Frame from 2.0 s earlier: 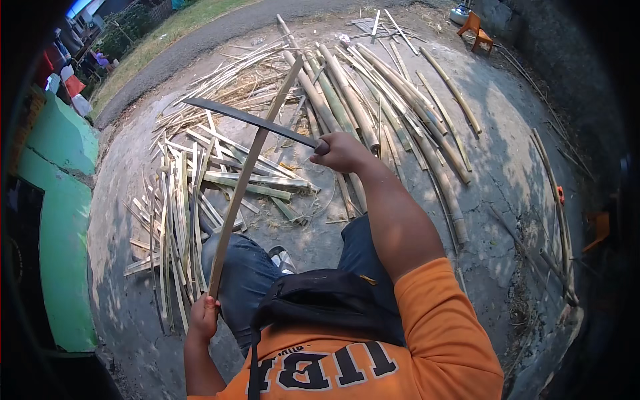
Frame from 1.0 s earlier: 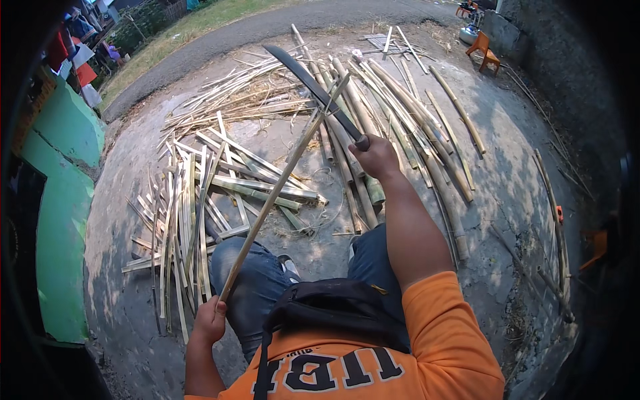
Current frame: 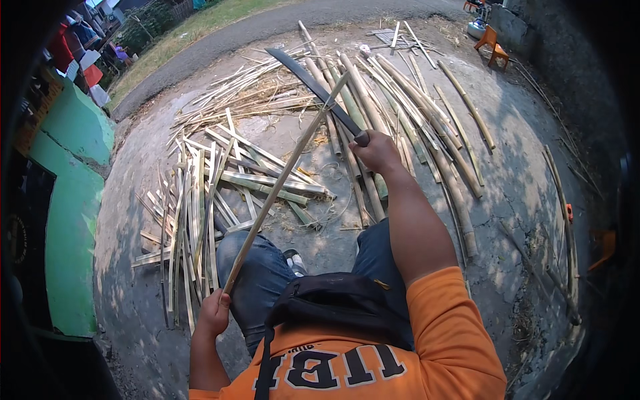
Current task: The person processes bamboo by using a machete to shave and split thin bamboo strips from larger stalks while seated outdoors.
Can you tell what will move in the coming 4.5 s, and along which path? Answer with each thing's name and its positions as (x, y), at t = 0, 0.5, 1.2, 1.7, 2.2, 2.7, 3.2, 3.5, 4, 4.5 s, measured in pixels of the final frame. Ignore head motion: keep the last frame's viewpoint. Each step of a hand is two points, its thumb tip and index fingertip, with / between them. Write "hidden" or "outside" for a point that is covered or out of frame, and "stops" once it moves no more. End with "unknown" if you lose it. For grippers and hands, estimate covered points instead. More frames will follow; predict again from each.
machete: (321, 92) (317, 91) (322, 84) (286, 119) (306, 120) (309, 109) (304, 109) (249, 186) (307, 118) (251, 202)
long flat bamboo strip: (280, 183) (276, 185) (281, 180) (278, 176) (279, 189) (275, 192) (271, 197) (279, 202) (265, 211) (258, 211)
left hand: (228, 292)/(227, 301) (226, 293)/(225, 304) (229, 293)/(227, 301) (229, 293)/(227, 303) (215, 308)/(216, 317) (216, 310)/(218, 318) (218, 313)/(218, 317) (220, 310)/(227, 322) (209, 322)/(212, 331) (213, 321)/(222, 331)
right hand: (353, 144)/(358, 140) (349, 144)/(357, 140) (358, 139)/(363, 136) (339, 162)/(350, 162) (356, 160)/(357, 154) (357, 152)/(365, 146) (349, 156)/(357, 152) (325, 188)/(328, 182) (360, 152)/(362, 147) (324, 196)/(323, 189)

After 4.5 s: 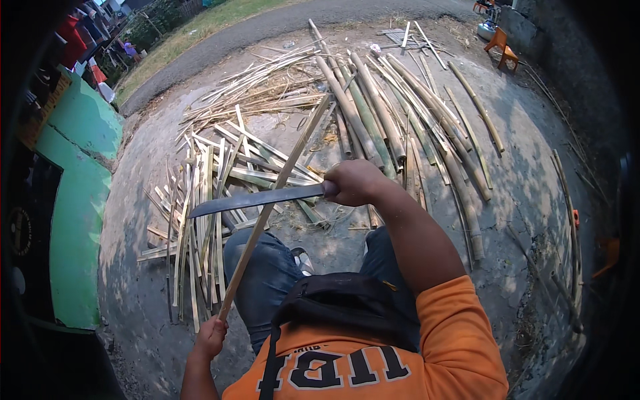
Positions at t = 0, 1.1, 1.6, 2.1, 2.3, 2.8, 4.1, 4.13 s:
machete: (262, 198) (254, 217) (266, 173) (309, 123) (269, 181) (300, 138) (265, 179) (264, 180)
long flat bamboo strip: (268, 208) (276, 196) (277, 196) (273, 203) (271, 200) (272, 210) (274, 202) (273, 202)
left hand: (219, 317)/(227, 327) (222, 301)/(239, 319) (237, 310)/(242, 318) (243, 318)/(240, 323) (243, 319)/(240, 325) (244, 316)/(237, 324) (253, 320)/(246, 322) (253, 320)/(246, 322)
right hand: (336, 195)/(335, 187) (327, 195)/(325, 191) (339, 177)/(341, 173) (365, 158)/(366, 152) (341, 180)/(342, 175) (353, 174)/(357, 165) (337, 196)/(340, 185) (339, 193)/(342, 182)

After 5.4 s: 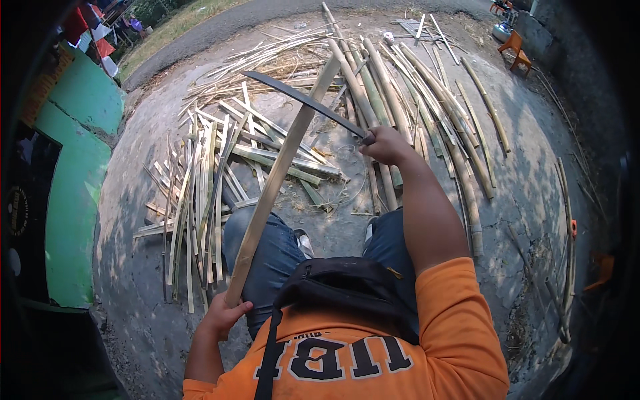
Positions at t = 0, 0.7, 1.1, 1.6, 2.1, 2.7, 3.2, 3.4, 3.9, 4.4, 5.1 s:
machete: (310, 102) (314, 108) (260, 183) (262, 175) (261, 165) (262, 190) (270, 138) (261, 189) (272, 144) (289, 119) (273, 143)
right hand: (363, 154)/(365, 147) (362, 157)/(368, 152) (334, 185)/(342, 175) (338, 179)/(348, 170) (337, 176)/(346, 166) (334, 181)/(342, 171) (344, 164)/(349, 158) (334, 181)/(342, 172) (347, 169)/(353, 161) stops

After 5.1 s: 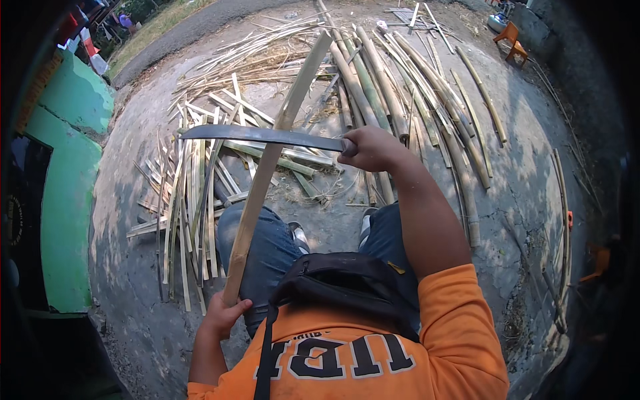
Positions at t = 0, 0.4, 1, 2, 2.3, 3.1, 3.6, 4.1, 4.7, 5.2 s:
machete: (267, 135) (286, 106) (274, 116) (286, 104) (251, 168) (256, 164) (261, 167) (257, 165) (260, 165) (271, 108)
right hand: (346, 156)/(353, 149) (346, 152)/(354, 145) (341, 156)/(350, 150) (346, 141)/(351, 138) (333, 160)/(338, 156) (335, 172)/(344, 161) (336, 156)/(344, 149) (340, 151)/(345, 147) (328, 152)/(343, 141) (345, 129)/(352, 131)

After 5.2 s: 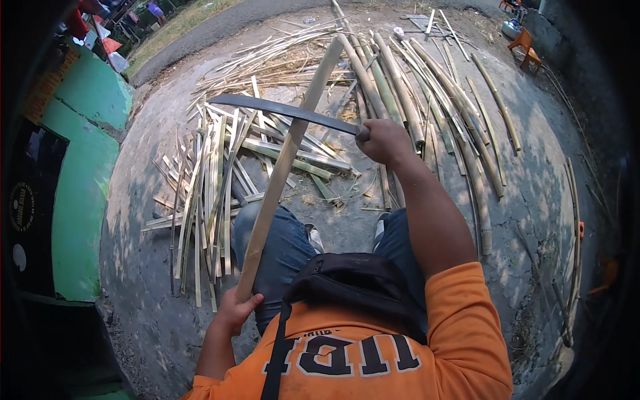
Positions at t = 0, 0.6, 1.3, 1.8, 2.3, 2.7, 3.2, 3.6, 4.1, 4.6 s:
machete: (289, 111) (297, 103) (296, 107) (283, 131) (263, 185) (259, 156) (277, 114) (269, 129) (268, 169) (270, 166)
right hand: (360, 133)/(367, 135) (360, 138)/(363, 139) (362, 141)/(366, 140) (360, 148)/(365, 148) (338, 165)/(349, 163) (345, 154)/(353, 151) (358, 135)/(366, 136) (350, 150)/(362, 145) (351, 159)/(357, 157) (350, 163)/(357, 159)

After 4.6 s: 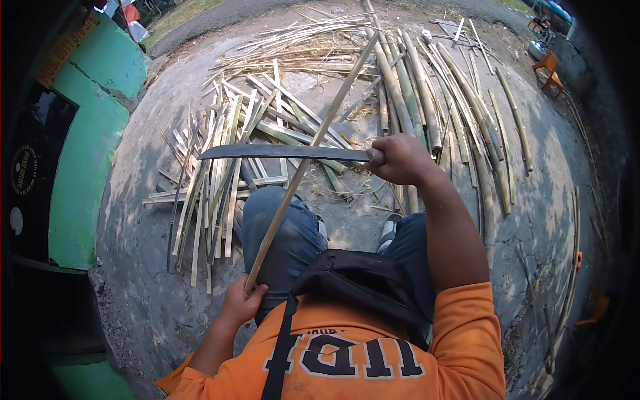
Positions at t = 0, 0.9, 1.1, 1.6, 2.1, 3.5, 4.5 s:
machete: (289, 151) (309, 124) (304, 134) stops
left hand: (269, 285)/(257, 287) (252, 278)/(254, 288) stops
right hand: (373, 160)/(379, 157) (388, 147)/(395, 147) (384, 151)/(393, 152) (384, 155)/(392, 152) (380, 159)/(389, 152) stops

